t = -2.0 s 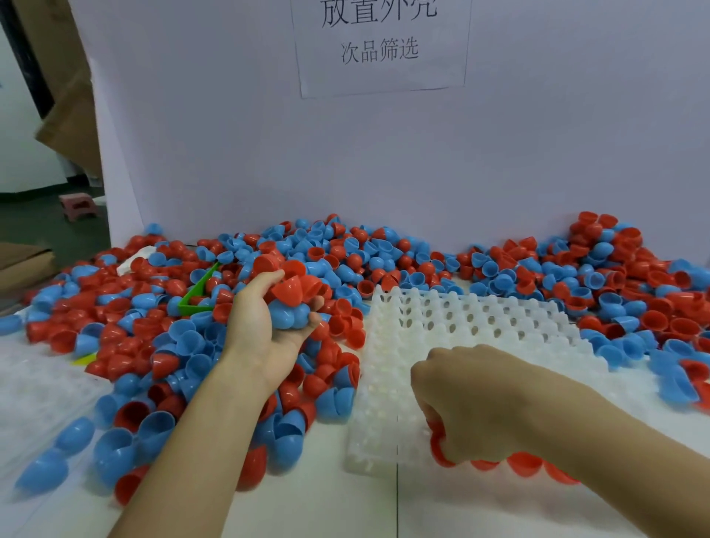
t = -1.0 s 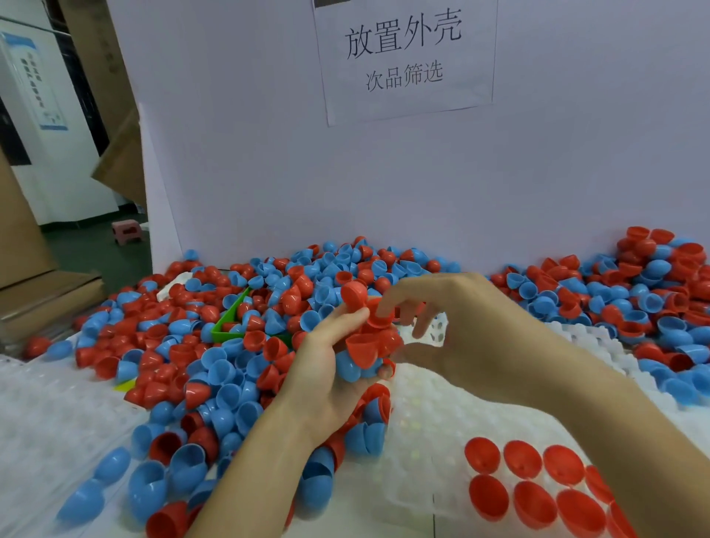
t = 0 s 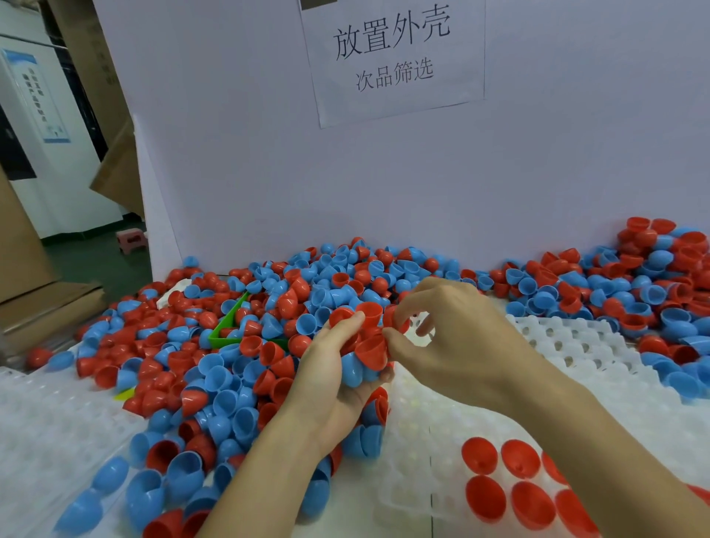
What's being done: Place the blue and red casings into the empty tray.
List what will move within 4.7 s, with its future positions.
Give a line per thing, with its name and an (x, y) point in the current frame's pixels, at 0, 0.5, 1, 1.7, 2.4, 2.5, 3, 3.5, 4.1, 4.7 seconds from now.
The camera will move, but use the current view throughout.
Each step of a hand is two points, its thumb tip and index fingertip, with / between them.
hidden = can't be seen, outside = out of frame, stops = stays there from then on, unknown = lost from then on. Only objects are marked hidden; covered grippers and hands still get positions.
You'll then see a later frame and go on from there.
handful of red and blue casings: (362, 342) (361, 349) (354, 346) (348, 342) (351, 343) (352, 343) (377, 368) (366, 359) (372, 363) (372, 365)
red hinged casing: (392, 318) (402, 310) (418, 303) (434, 438) (439, 477) stops
red hinged casing: hidden hidden hidden hidden hidden hidden (376, 325) (430, 267) (402, 314) (405, 313)
left hand: (370, 311)/(381, 309) (363, 318)/(373, 316) (360, 316)/(377, 320) (352, 314)/(369, 319) (355, 311)/(374, 318) (355, 311)/(374, 318) (396, 330)/(417, 338) (378, 324)/(397, 319) (387, 323)/(404, 319) (385, 324)/(408, 315)
right hand: (377, 327)/(381, 329) (389, 321)/(393, 322) (418, 300)/(412, 310) (424, 426)/(430, 430) (426, 474)/(422, 432) (421, 454)/(422, 428) (391, 318)/(380, 312) (430, 280)/(420, 280) (413, 311)/(399, 301) (406, 310)/(398, 303)

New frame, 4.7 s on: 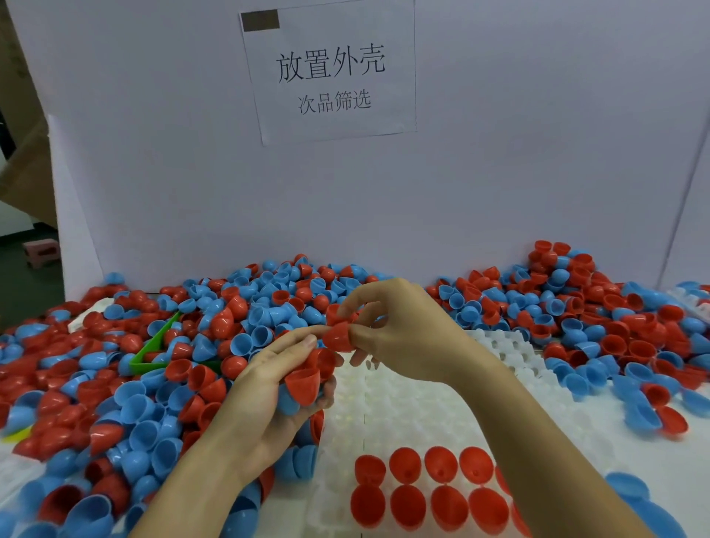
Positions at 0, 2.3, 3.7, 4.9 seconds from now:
handful of red and blue casings: (304, 383) (276, 371) (284, 378) hidden
red hinged casing: (338, 329) (330, 447) (328, 332) hidden
left hand: (317, 342)/(340, 332) (284, 333)/(301, 328) (318, 342)/(319, 368) unknown
right hand: (339, 327)/(331, 321) (327, 434)/(316, 433) (335, 324)/(325, 314) unknown

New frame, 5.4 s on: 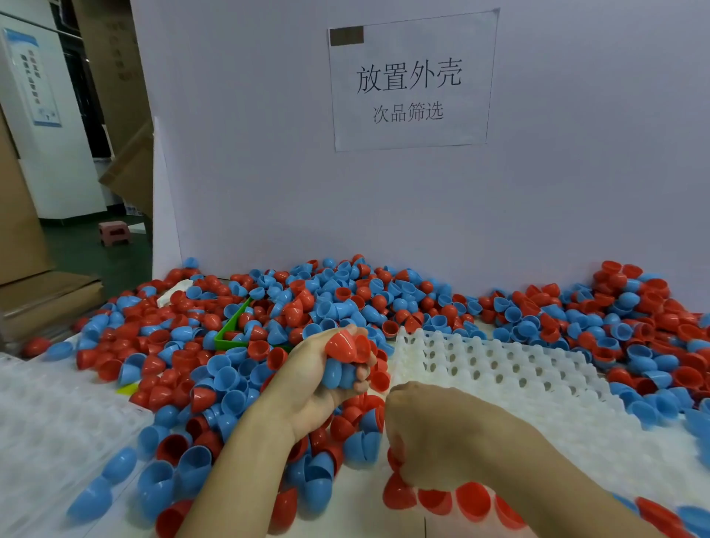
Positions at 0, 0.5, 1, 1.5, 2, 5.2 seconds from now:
red hinged casing: hidden (399, 473) (394, 478) (399, 476) (469, 151) hidden

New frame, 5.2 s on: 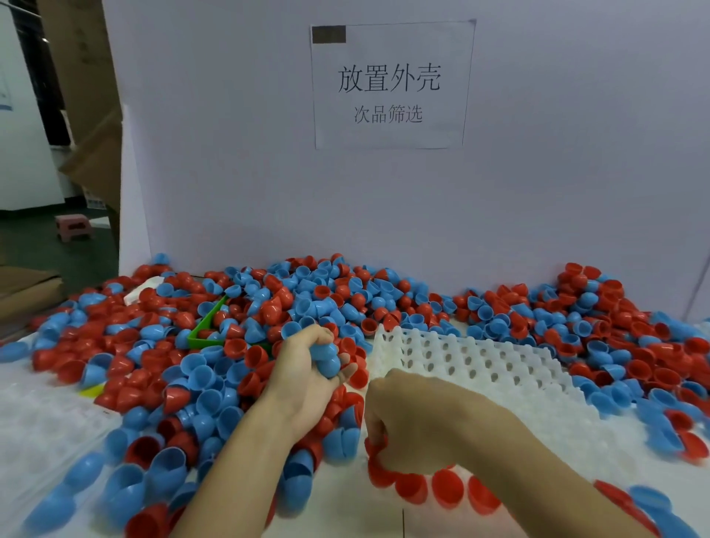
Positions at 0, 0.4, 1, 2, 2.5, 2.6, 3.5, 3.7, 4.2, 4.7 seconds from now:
blue hinged casing: hidden (333, 344) (394, 358) (616, 397) (609, 455) (609, 453) (621, 444) stops
large handful of red and blue casings: hidden hidden hidden hidden hidden hidden hidden hidden (501, 299) (465, 281)

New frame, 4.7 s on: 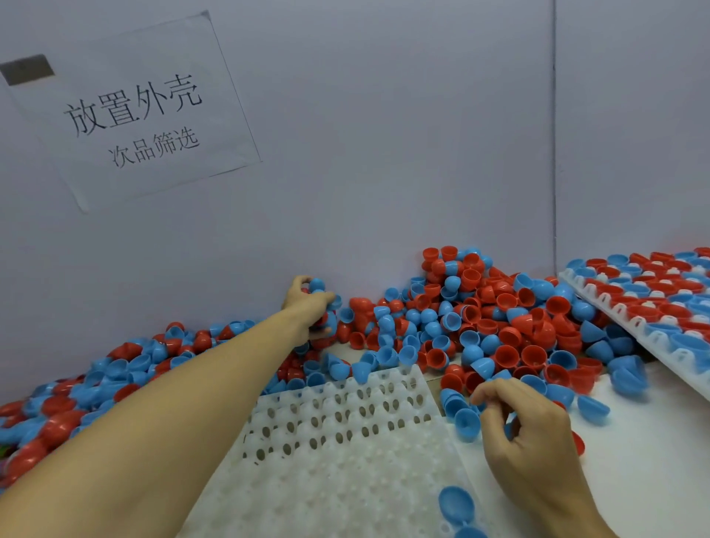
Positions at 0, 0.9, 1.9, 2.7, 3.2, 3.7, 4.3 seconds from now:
large handful of red and blue casings: (322, 307) (219, 321) (176, 304) (121, 320) (78, 442) (69, 453) (61, 451)
left hand: (332, 296)/(320, 281) (220, 303)/(221, 300) (185, 284)/(169, 289) (127, 302)/(120, 290) (83, 423)/(75, 394) (71, 427)/(64, 394) (61, 427)/(55, 396)
right hand: (483, 408)/(468, 412) (489, 422)/(467, 416) (480, 418)/(461, 423) (477, 410)/(459, 421) (304, 337)/(282, 341) (246, 341)/(228, 352) (252, 341)/(254, 339)

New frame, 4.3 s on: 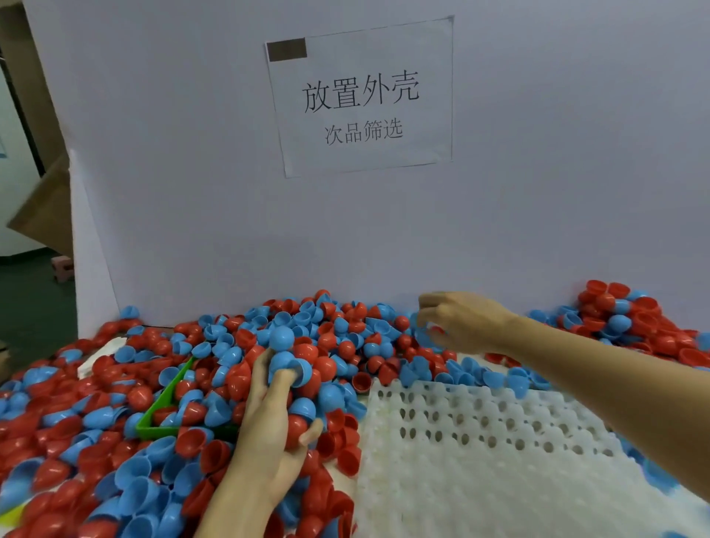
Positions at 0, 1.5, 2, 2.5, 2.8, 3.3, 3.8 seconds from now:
large handful of red and blue casings: (296, 380) (385, 426) (384, 426) (389, 424) (390, 430) (387, 425) (350, 420)
blue hinged casing: (422, 332) outside outside outside outside stops
blue hinged casing: hidden (415, 461) (415, 460) (423, 458) (426, 463) (431, 460) (435, 438)
left hand: (295, 360)/(297, 332) (385, 402)/(390, 364) (376, 398)/(381, 362) (385, 400)/(390, 368) (387, 402)/(392, 381) (395, 416)/(390, 374) (364, 398)/(368, 379)
right hand: (423, 329)/(419, 327) outside/(607, 535) outside/(606, 534) outside/(621, 537) (543, 451)/(522, 433) (426, 432)/(426, 458) (441, 426)/(436, 450)

